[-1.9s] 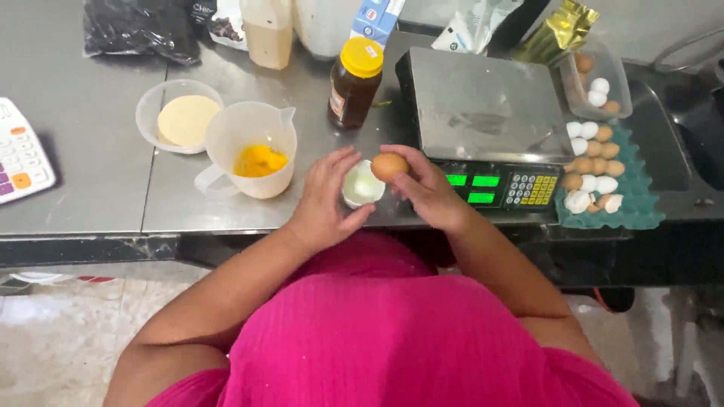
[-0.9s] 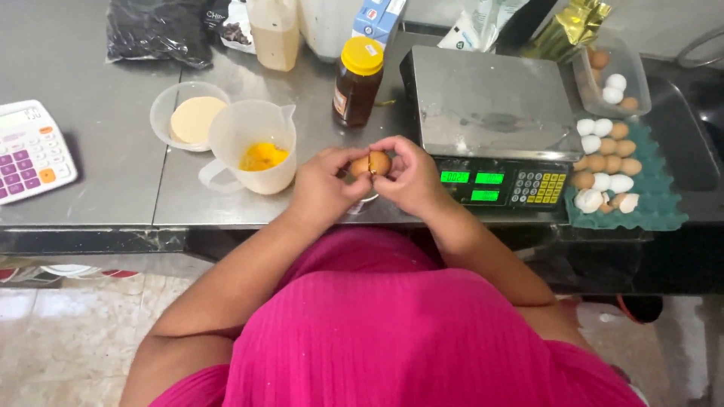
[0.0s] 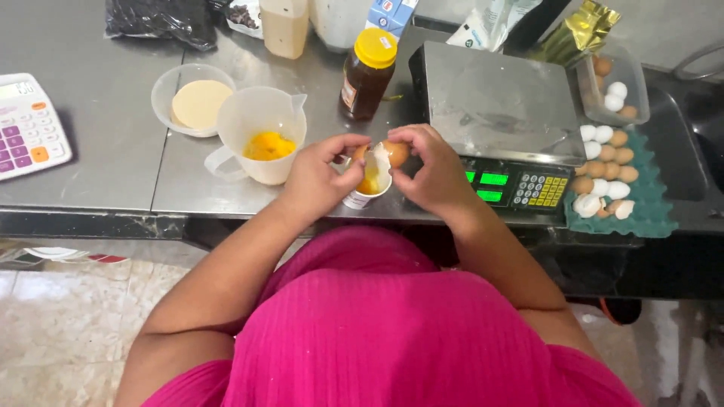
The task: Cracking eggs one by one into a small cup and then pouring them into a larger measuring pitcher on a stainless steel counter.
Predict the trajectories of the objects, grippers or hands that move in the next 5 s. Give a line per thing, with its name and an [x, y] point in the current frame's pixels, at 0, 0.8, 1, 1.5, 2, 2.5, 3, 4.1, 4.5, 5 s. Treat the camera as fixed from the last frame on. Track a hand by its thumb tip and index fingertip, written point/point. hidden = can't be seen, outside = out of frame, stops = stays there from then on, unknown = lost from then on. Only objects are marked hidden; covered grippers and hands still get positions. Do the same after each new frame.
white mug with photo print: [365, 184] [369, 183] [369, 192] [363, 172] [317, 121] [351, 130] [365, 175] [370, 179] stops
brown egg: [385, 154] [603, 154] [689, 196] [655, 205] [650, 206] [645, 205] hidden [645, 208] stops
white egg: [618, 190] [618, 190] [618, 190] [618, 190] [618, 190] [618, 190] [615, 186] [444, 186] [404, 177] [391, 160]
left hand: [365, 163]/[368, 140] [369, 214]/[356, 163] [364, 218]/[356, 168] [373, 202]/[334, 154] [308, 129]/[314, 110] [333, 141]/[324, 115] [367, 204]/[344, 157] [374, 209]/[354, 152] [372, 210]/[354, 154] [385, 185]/[384, 145]
right hand: [392, 172]/[389, 139] [574, 161]/[609, 144] [667, 187]/[673, 183] [626, 204]/[644, 204] [625, 203]/[642, 208] [651, 200]/[670, 200] [605, 187]/[622, 185] [446, 198]/[460, 170] [402, 191]/[408, 160] [400, 165]/[394, 143]

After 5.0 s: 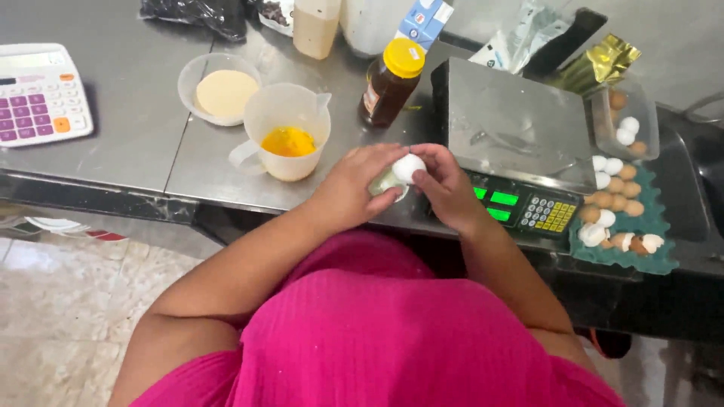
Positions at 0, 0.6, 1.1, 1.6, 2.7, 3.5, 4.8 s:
white mug with photo print: [388, 185] [394, 201] [394, 201] [394, 201] [393, 177] [383, 164] [386, 166]
white egg: [408, 168] [400, 168] [401, 168] [397, 166] [571, 168] [606, 214] hidden
white egg: [605, 218] [605, 218] [605, 218] [605, 218] [605, 218] hidden [649, 200]
left hand: [401, 192]/[406, 153] [402, 175]/[403, 154] [400, 177]/[396, 158] [390, 174]/[391, 154] [384, 211]/[367, 150] [392, 187]/[379, 166] [395, 195]/[366, 145]
right hand: [416, 175]/[412, 152] [396, 181]/[407, 159] [399, 175]/[404, 154] [405, 183]/[404, 154] [539, 177]/[576, 145] [601, 215]/[612, 225] [635, 213]/[651, 182]

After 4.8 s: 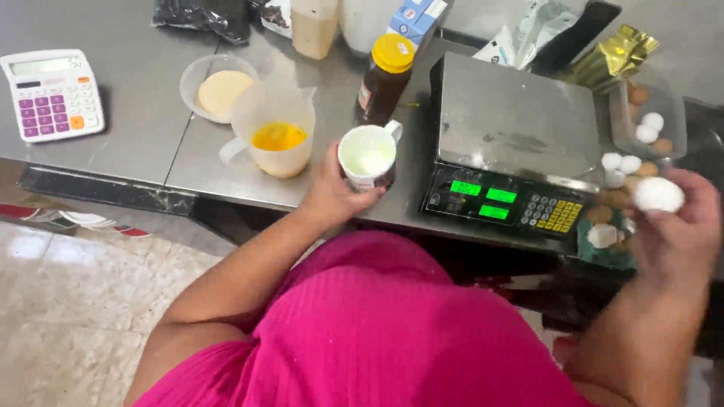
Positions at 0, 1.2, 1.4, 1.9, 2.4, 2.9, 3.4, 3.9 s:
white mug with photo print: [368, 158] [373, 175] [371, 176] [369, 188] stops
white egg: [657, 196] [405, 173] [403, 165] [381, 154] stops
left hand: [380, 189]/[351, 139] [379, 209]/[357, 161] [382, 209]/[356, 150] [384, 168]/[377, 147] [381, 163]/[375, 146] [380, 163]/[374, 146] stops
right hand: [641, 210]/[661, 177] [404, 192]/[416, 160] [408, 180]/[417, 146] [384, 173]/[392, 140] [379, 168]/[389, 143] stops

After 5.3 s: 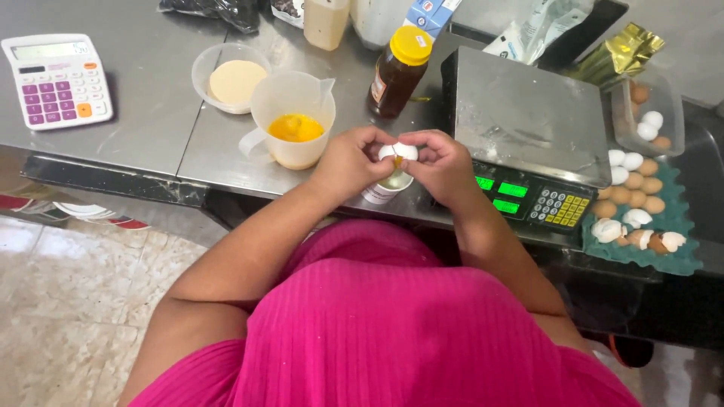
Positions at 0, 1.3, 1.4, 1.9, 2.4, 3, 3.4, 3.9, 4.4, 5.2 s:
white mug with photo print: [387, 185] [387, 185] [387, 185] [387, 185] [387, 185] [380, 171] [380, 170] [378, 106] [331, 79] [387, 157]
white egg: [398, 153] [412, 146] [411, 147] [412, 152] [439, 141] [678, 199] [641, 212] [634, 213] [629, 211] [622, 209]
brown egg: [605, 209] [605, 209] [605, 209] [605, 209] [605, 209] [605, 209] [605, 209] [605, 209] [605, 209] [650, 202]
left hand: [396, 160]/[394, 145] [385, 155]/[395, 141] [386, 146]/[392, 135] [408, 131]/[409, 125] [398, 165]/[404, 118] [392, 200]/[368, 157] [395, 195]/[370, 158] [396, 126]/[380, 96] [312, 79]/[338, 62] [391, 187]/[373, 139]
right hand: [401, 164]/[403, 141] [417, 151]/[407, 142] [412, 159]/[412, 138] [398, 175]/[415, 136] [425, 161]/[443, 131] [658, 200]/[681, 198] [631, 208]/[667, 203] [629, 211]/[647, 210] [596, 207]/[613, 211] [637, 196]/[662, 200]

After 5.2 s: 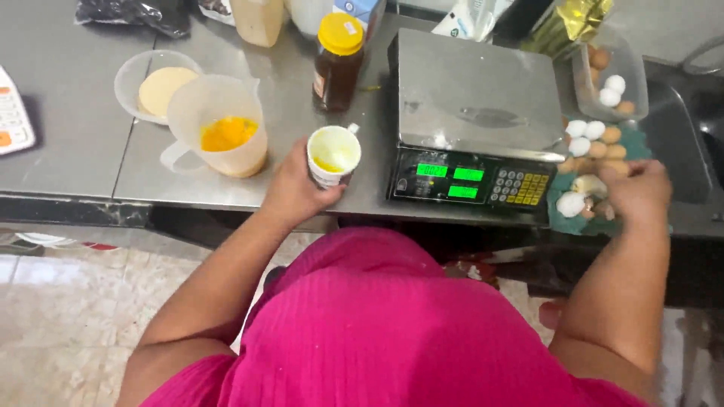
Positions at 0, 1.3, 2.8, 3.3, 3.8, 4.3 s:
white mug with photo print: [333, 156] [330, 166] [324, 180] [324, 180] [320, 164] [317, 158]
brown egg: [612, 173] [352, 156] [330, 146] [332, 138] [542, 135] [581, 177]
left hand: [340, 187]/[316, 138] [333, 199]/[315, 148] [330, 151]/[331, 131] [334, 140]/[328, 114] [331, 199]/[302, 142] [337, 184]/[312, 148]
right hand: [598, 168]/[624, 170] [357, 171]/[360, 132] [348, 161]/[339, 130] [333, 159]/[339, 110] [512, 146]/[541, 119] [550, 182]/[581, 165]

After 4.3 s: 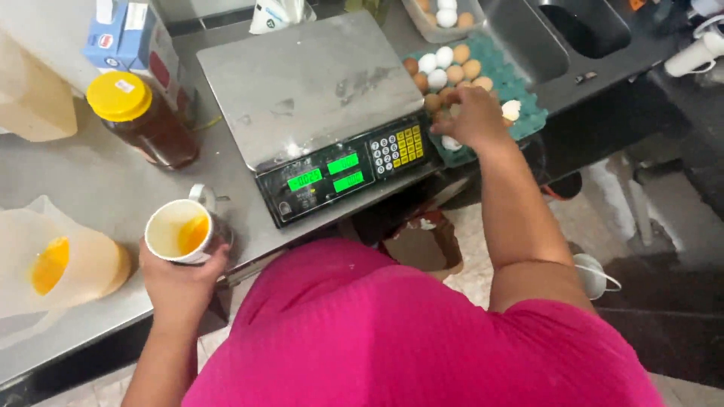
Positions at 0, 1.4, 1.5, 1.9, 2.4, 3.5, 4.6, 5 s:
white mug with photo print: [187, 233] [18, 233] [91, 217] [201, 228] [196, 233] [128, 286] [128, 286] [188, 232]
light brown egg: [483, 85] hidden hidden [307, 192] [233, 210] [210, 206] [228, 190] [379, 140]
left hand: [224, 245]/[178, 224] [50, 221]/[74, 183] [161, 207]/[131, 181] [243, 246]/[196, 210] [245, 249]/[196, 220] [203, 223]/[187, 200] [204, 242]/[158, 202] [236, 249]/[184, 225]

